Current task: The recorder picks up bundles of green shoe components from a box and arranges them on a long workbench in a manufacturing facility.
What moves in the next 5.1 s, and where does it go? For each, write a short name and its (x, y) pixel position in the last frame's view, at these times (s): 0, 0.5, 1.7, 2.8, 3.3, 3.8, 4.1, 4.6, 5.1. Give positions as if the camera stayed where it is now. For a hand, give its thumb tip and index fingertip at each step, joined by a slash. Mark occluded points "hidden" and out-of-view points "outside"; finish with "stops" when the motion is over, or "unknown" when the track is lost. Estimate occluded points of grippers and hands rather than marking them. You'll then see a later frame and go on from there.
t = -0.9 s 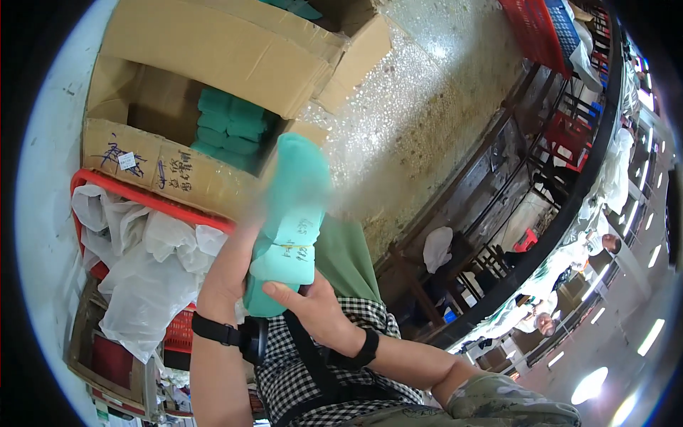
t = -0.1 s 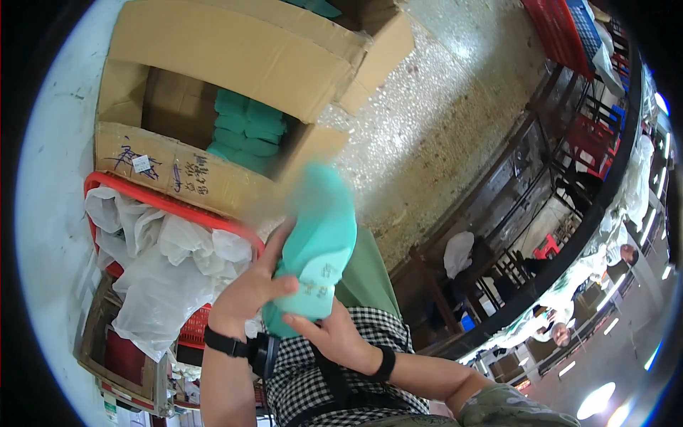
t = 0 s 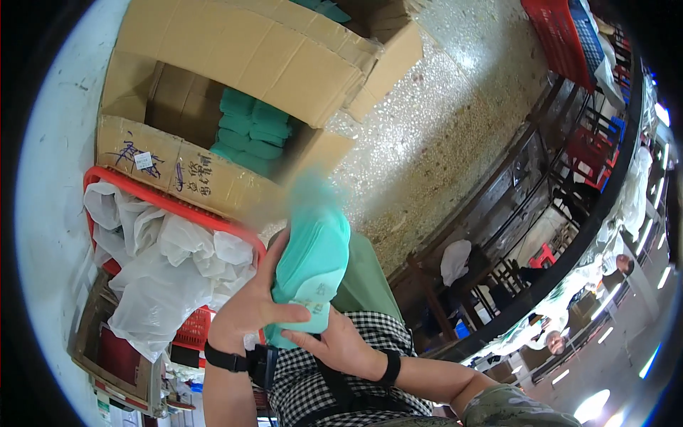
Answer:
thick banded bundle of green shoe pieces: (309, 267) (285, 300) (251, 278) (243, 272) (251, 274) (250, 272) (248, 271) (254, 294) (272, 403)
smaller bundle of green shoe pieces: hidden hidden (231, 174) (226, 172) (240, 162) (236, 164) (228, 174) (281, 183) (410, 235)
left hand: (311, 313)/(288, 234) (283, 345)/(281, 297) (237, 315)/(253, 290) (229, 312)/(246, 277) (242, 317)/(254, 283) (242, 313)/(255, 280) (240, 306)/(253, 274) (246, 332)/(260, 295) outside/(277, 393)
right hand: (291, 333)/(297, 301) (300, 301)/(303, 300) (248, 183)/(250, 155) (240, 172)/(218, 149) (249, 153)/(241, 126) (245, 168)/(245, 139) (249, 187)/(250, 163) (318, 219)/(322, 187) (441, 244)/(435, 210)

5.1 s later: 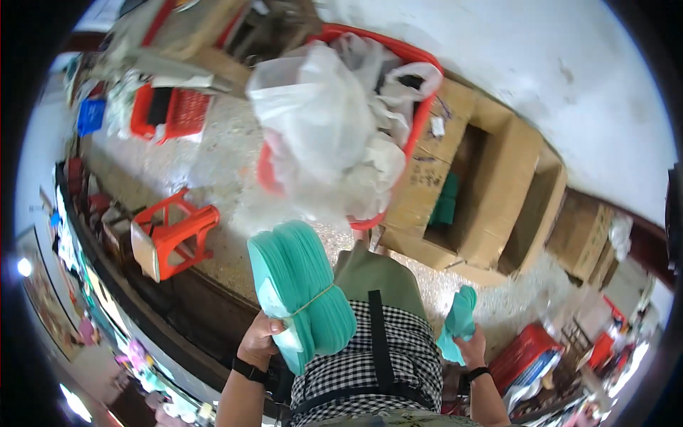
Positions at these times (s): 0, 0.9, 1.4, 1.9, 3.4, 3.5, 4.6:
thick banded bundle of green shoe pieces: (301, 297) (165, 357) (118, 305) (92, 277) (67, 238) (67, 237) (68, 244)
smaller bundle of green shoe pieces: (459, 323) (337, 281) (215, 161) (131, 128) (83, 152) (83, 152) (58, 227)
left hand: (281, 326)/(297, 294) (157, 369)/(171, 350) (112, 317)/(124, 302) (88, 288)/(97, 276) (66, 246)/(70, 240) (65, 244)/(70, 239) (67, 250)/(71, 246)
right hand: (456, 339)/(467, 327) (347, 298)/(356, 275) (228, 187)/(237, 154) (133, 133)/(136, 115) (81, 154)/(84, 145) (81, 154)/(84, 145) (55, 220)/(56, 222)

